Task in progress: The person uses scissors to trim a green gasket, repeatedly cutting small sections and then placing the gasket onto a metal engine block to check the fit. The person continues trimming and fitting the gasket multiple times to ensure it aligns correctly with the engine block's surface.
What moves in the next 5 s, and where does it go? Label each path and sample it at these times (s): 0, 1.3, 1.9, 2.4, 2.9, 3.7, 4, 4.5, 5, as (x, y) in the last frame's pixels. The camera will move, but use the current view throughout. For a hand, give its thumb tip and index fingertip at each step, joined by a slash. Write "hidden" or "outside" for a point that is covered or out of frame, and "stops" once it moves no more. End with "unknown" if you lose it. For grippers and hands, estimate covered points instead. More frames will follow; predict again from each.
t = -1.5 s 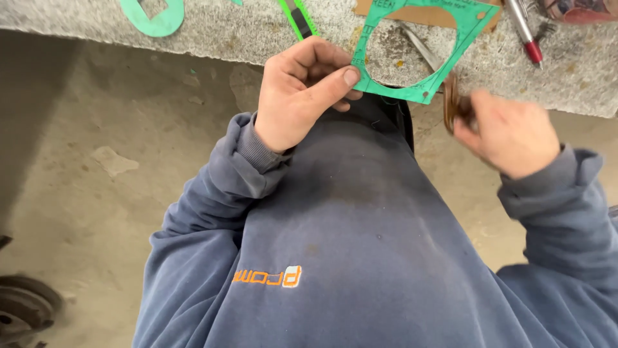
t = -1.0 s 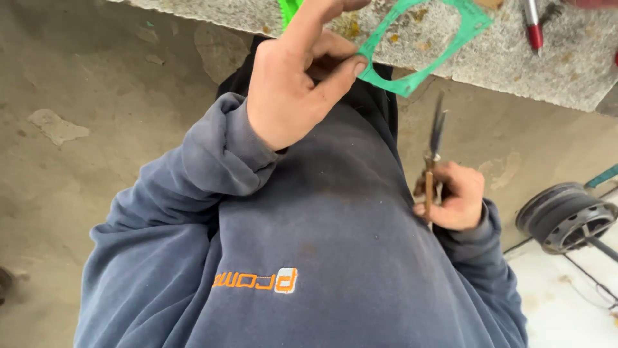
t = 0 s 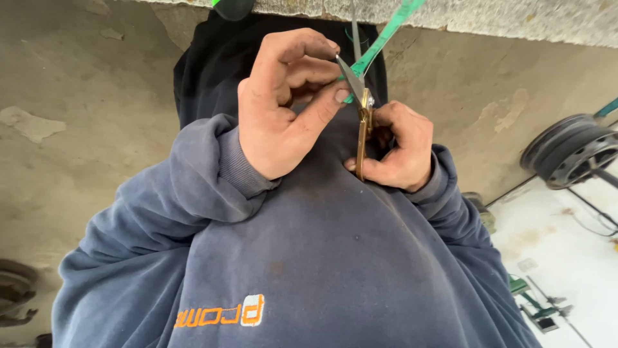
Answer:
green square gasket with round opening: (384, 41) (354, 45) (360, 64) (355, 65) (360, 64) (361, 71) (361, 77) (355, 81) (361, 83)
bronze-handled scissors: (365, 100) (353, 103) (362, 110) (363, 113) (365, 115) (364, 123) (362, 127) stops
left hand: (344, 91)/(323, 53) (317, 88)/(316, 77) (323, 102)/(318, 94) (322, 106)/(318, 94) (328, 110)/(323, 98) (330, 125)/(329, 119) (328, 126)/(330, 115) (321, 128)/(328, 114) (327, 131)/(332, 117)
right hand: (348, 160)/(371, 124) (348, 160)/(374, 119) (366, 155)/(395, 129) (369, 161)/(400, 135) (367, 162)/(397, 136) (377, 159)/(399, 134) (377, 167)/(400, 137) stops

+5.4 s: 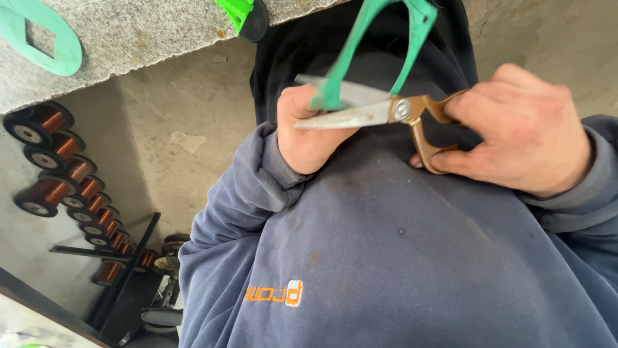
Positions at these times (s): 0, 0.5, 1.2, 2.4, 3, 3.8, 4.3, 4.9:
green square gasket with round opening: (375, 50) (367, 41) (360, 33) (344, 62) (338, 59) (339, 52) (335, 44) (332, 37)
bronze-handled scissors: (401, 109) (443, 93) (453, 70) (428, 103) (437, 98) (428, 98) (416, 98) (416, 96)
left hand: (361, 115)/(364, 102) (343, 100)/(341, 88) (331, 93)/(345, 82) (317, 113)/(322, 115) (313, 108)/(319, 114) (317, 104)/(322, 114) (317, 102)/(322, 112) (314, 96)/(324, 108)
right hand: (428, 151)/(451, 115) (458, 142)/(486, 92) (464, 130)/(475, 96) (444, 164)/(415, 93) (459, 155)/(429, 89) (446, 153)/(421, 94) (432, 153)/(409, 98) (429, 153)/(417, 103)

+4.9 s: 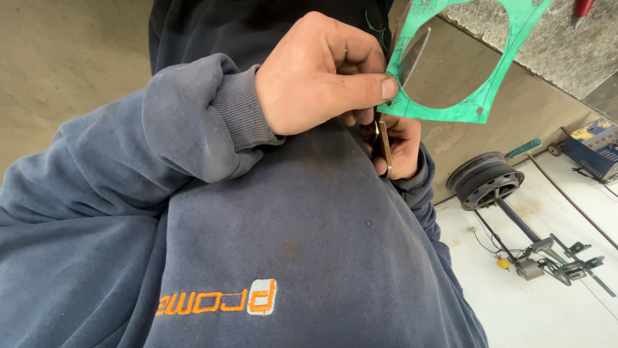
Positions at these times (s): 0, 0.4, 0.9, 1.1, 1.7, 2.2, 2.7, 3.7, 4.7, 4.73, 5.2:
green square gasket with round opening: (457, 52) (461, 49) (466, 49) (467, 59) (473, 49) (463, 44) (460, 49) (419, 22) (396, 69) (396, 71) (415, 46)
bronze-handled scissors: (380, 124) (382, 124) (387, 116) (386, 119) (383, 117) (380, 117) (376, 119) (403, 81) (491, 80) (488, 83) (474, 61)
left hand: (392, 87)/(377, 101) (396, 90)/(380, 105) (393, 87)/(381, 91) (395, 73)/(388, 73) (405, 66)/(389, 80) (397, 64)/(384, 80) (393, 66)/(373, 83) (357, 57)/(362, 49) (363, 57)/(360, 48) (367, 51)/(361, 45) (387, 1)/(367, 16)
right hand: (383, 172)/(370, 129) (386, 172)/(368, 126) (391, 170)/(376, 129) (385, 174)/(373, 136) (382, 167)/(369, 101) (379, 165)/(365, 103) (372, 166)/(361, 107) (374, 139)/(370, 108) (400, 103)/(427, 80) (398, 109)/(425, 81) (410, 98)/(427, 94)

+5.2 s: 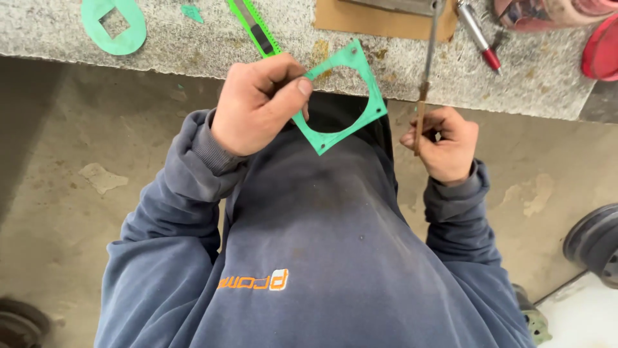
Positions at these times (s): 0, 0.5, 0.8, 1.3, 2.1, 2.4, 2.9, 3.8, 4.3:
green square gasket with round opening: (338, 97) (333, 103) (332, 106) outside outside outside outside outside outside
bronze-handled scissors: (424, 89) (392, 45) (390, 38) (378, 67) (371, 55) stops
left hand: (305, 82)/(303, 92) (312, 81)/(307, 90) (317, 77)/(311, 72) outside outside outside outside outside outside
right hand: (404, 131)/(417, 124) (394, 93)/(421, 83) (389, 95)/(417, 81) (399, 76)/(402, 57) outside outside outside outside outside

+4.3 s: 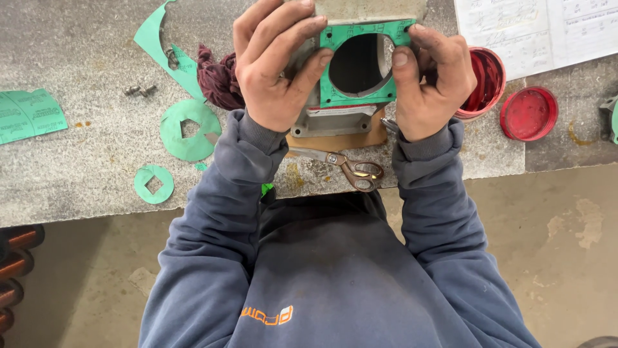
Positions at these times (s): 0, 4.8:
green square gasket with round opening: (362, 63) (364, 110)
right hand: (398, 49)/(415, 31) (408, 114)/(413, 104)

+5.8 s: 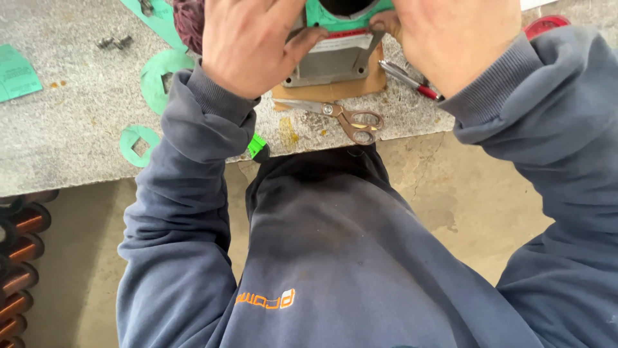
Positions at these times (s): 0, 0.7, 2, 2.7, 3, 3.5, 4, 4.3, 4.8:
green square gasket with round opening: (346, 14) (342, 5) outside (364, 73) (356, 87) (339, 89) (330, 99) (336, 106) (350, 124)
bronze-handled scissors: (330, 109) (330, 109) (330, 109) (330, 109) (330, 109) (350, 98) (433, 177) (374, 160) (364, 160)
left hand: (307, 32)/outside (296, 39)/outside (323, 32)/outside (315, 108)/(325, 99) (317, 120)/(324, 112) (305, 124)/(310, 117) (298, 125)/(299, 124) (311, 132)/(309, 130) (329, 156)/(330, 146)
right hand: (387, 15)/outside (367, 44)/outside (362, 26)/outside (401, 71)/(413, 55) (405, 83)/(411, 67) (387, 128)/(388, 114) (452, 211)/(449, 197) (391, 200)/(406, 176) (379, 198)/(392, 171)

